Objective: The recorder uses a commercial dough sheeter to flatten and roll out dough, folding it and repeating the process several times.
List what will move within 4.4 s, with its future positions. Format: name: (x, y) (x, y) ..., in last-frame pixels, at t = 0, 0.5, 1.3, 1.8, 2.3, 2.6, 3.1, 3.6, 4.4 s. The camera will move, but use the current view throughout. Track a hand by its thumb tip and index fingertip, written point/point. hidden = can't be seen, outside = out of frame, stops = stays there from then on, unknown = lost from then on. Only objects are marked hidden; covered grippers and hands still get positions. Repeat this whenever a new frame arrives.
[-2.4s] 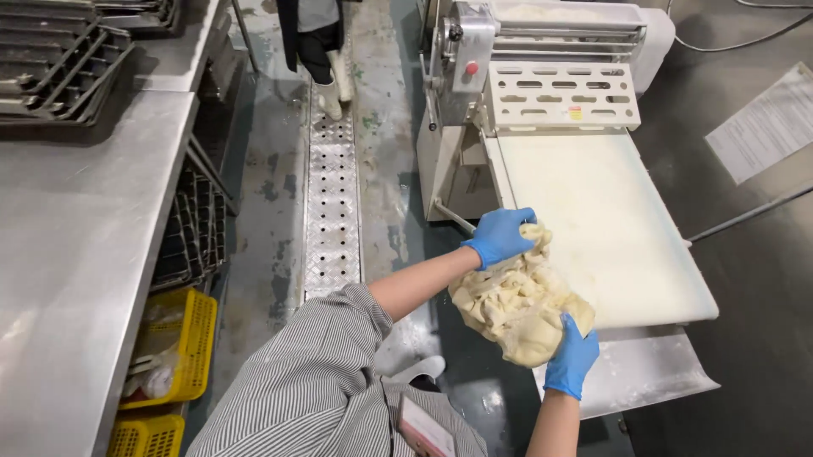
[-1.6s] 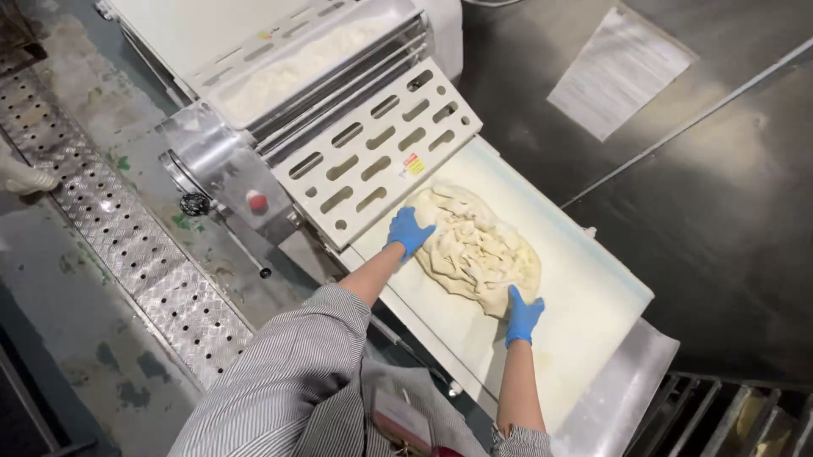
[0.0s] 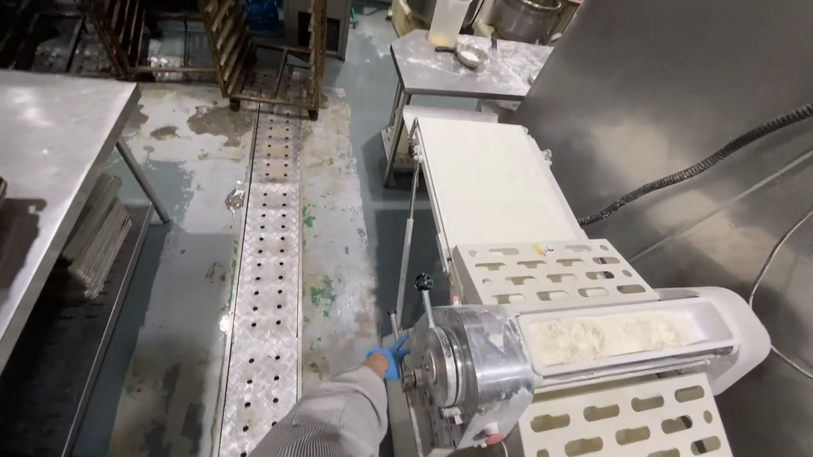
thickness lever with large black knob: (424, 282) (424, 282) (424, 282) (424, 282) (412, 276) (449, 322) (445, 318) (444, 319) (447, 346)
metal direction control bar with black ends: (400, 362) (399, 387) (400, 388) (400, 393) (389, 392) (388, 381) stops
left hand: (395, 369)/(408, 355) (390, 380)/(406, 345) (390, 370)/(408, 334) (400, 307)/(407, 315) (415, 258)/(417, 265) (463, 294)/(458, 313) (471, 319)/(467, 322) (471, 320)/(460, 325) (474, 351)/(462, 357)

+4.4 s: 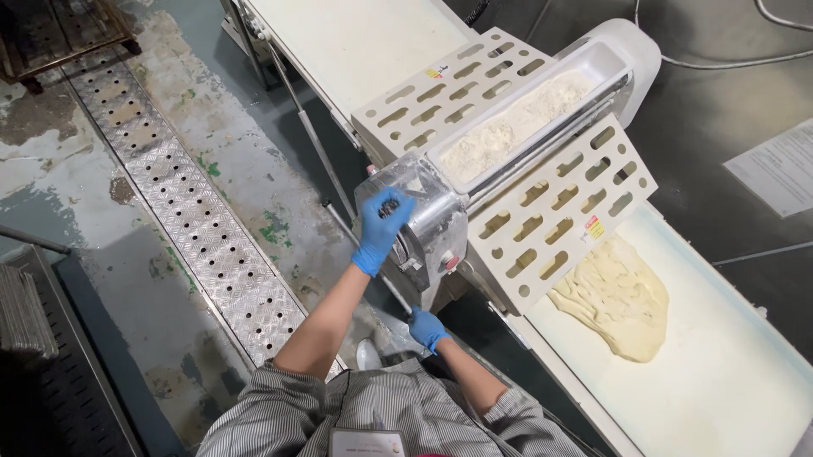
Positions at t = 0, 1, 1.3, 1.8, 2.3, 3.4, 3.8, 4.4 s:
thickness lever with large black knob: (389, 207) (412, 233) (413, 230) (412, 231) (411, 234) (427, 239) stops
left hand: (414, 196)/(405, 208) (436, 226)/(438, 221) (432, 230)/(443, 220) (430, 232)/(440, 221) (434, 244)/(441, 223) (456, 232)/(463, 225) (455, 233)/(455, 206) (455, 232)/(459, 229)
right hand: (411, 319)/(413, 312) (413, 320)/(412, 320) (413, 317)/(416, 314) (413, 325)/(423, 310) (416, 327)/(424, 311) (428, 322)/(430, 306) stops

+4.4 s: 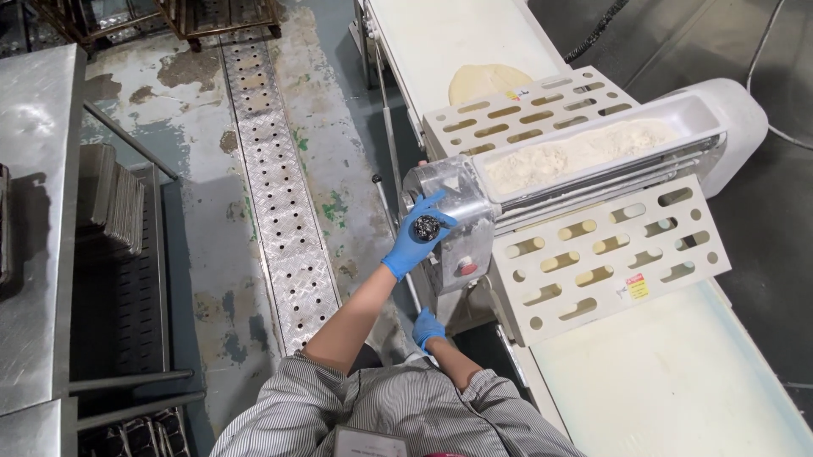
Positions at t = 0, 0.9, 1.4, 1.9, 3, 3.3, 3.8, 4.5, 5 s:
thickness lever with large black knob: (426, 227) (423, 234) (423, 233) (426, 247) (420, 256) (420, 254) (418, 254) (421, 253) (423, 248)
left hand: (450, 227)/(453, 224) (442, 247)/(422, 223) (440, 243)/(421, 223) (440, 241)/(428, 246) (442, 244)/(424, 250) (441, 243)/(433, 238) (439, 244)/(440, 223) stops
right hand: (421, 323)/(427, 309) (419, 325)/(425, 310) (415, 323)/(422, 315) (410, 315)/(420, 317) (408, 319)/(415, 316) (408, 319)/(416, 314) (409, 320)/(418, 315) (412, 323)/(418, 323) (413, 323)/(419, 322)

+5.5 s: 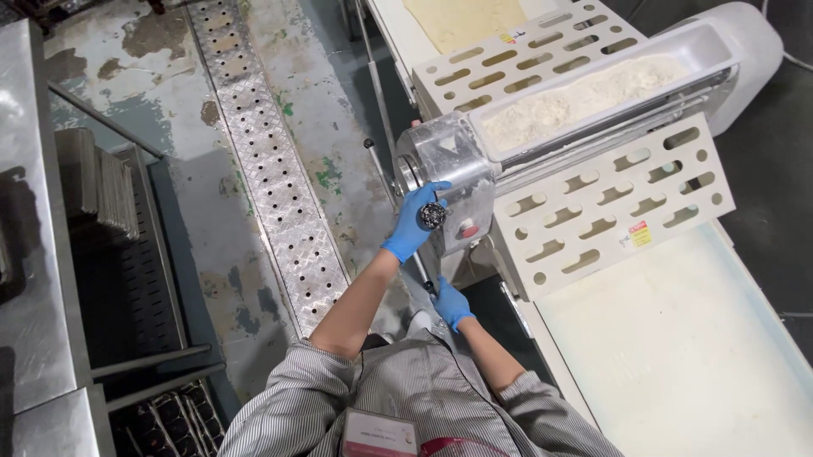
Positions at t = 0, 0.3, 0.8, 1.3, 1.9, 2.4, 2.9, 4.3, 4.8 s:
pale yellow dough: (467, 22) (467, 22) (467, 22) (467, 22) (467, 22) (580, 314) (603, 344) (614, 362) (621, 398)
thickness lever with large black knob: (432, 216) (434, 225) (445, 229) stops
metal direction control bar with black ends: (400, 218) (401, 224) (401, 224) (401, 224) (401, 224) (401, 224) (396, 227) (439, 236) (439, 236)
left hand: (446, 204)/(449, 184) (444, 205)/(450, 189) (557, 355)/(562, 340) (619, 396)/(627, 358) (608, 398)/(611, 389) (405, 290)/(402, 295) (419, 276)/(404, 280) (631, 303)/(608, 288) (726, 454)/(732, 452)
right hand: (432, 295)/(438, 281) (538, 334)/(535, 318) (645, 382)/(682, 389) (694, 400)/(730, 403) (666, 392)/(690, 384) (643, 409)/(668, 428) (684, 378)/(699, 373) (657, 416)/(667, 402) outside

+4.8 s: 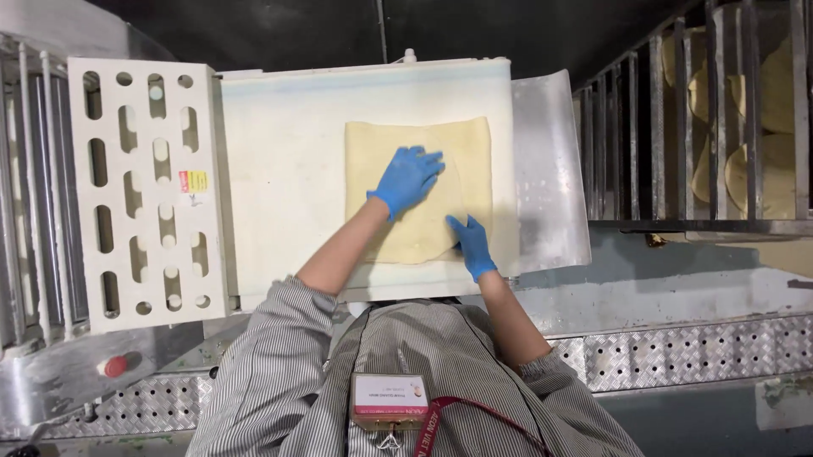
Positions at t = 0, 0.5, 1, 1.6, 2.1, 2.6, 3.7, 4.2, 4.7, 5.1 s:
pale yellow dough: (418, 192) (415, 191) (414, 195) (337, 129) (334, 187) (325, 158) stops
thickness lever with large black knob: (23, 452) (23, 452) (23, 452) (23, 452) (23, 452) outside outside outside outside outside
metal direction control bar with black ends: (89, 413) (89, 413) (89, 413) (89, 413) (89, 413) (89, 413) (150, 341) (115, 362) stops
left hand: (435, 182)/(440, 171) (463, 140)/(473, 131) (464, 142)/(466, 137) (263, 127)/(275, 129) (313, 276)/(312, 246) outside (147, 347)/(115, 328) (46, 372)/(50, 353) outside outside
right hand: (447, 218)/(455, 211) (461, 221)/(476, 223) (453, 223)/(475, 205) (389, 190)/(367, 178) (338, 180)/(332, 155) (288, 201)/(304, 158) (246, 265)/(265, 248) (239, 265)/(258, 249) (244, 257)/(259, 244) (212, 302)/(235, 283)

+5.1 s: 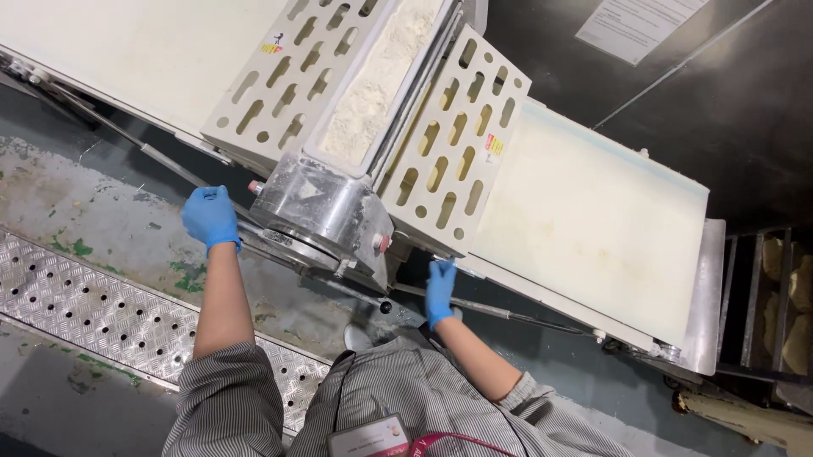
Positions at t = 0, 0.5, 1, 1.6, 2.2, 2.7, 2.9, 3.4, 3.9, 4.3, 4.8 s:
thickness lever with large black knob: (207, 209) (200, 209) (215, 210) (234, 210) (233, 213) (298, 241) (312, 245) stops
left hand: (218, 189)/(218, 193) (208, 184)/(212, 198) (216, 170)/(230, 198) (242, 180)/(255, 217) (241, 179)/(256, 217) (320, 211)/(327, 245) (336, 230)/(334, 238) (340, 229)/(347, 228) (343, 234)/(334, 228) (348, 237)/(324, 230) (347, 246)/(319, 229)
right hand: (429, 258)/(440, 253) (369, 302)/(368, 293) (365, 301)/(366, 295) (370, 302)/(370, 300) (369, 301)/(370, 300) (373, 307)/(375, 305) stops

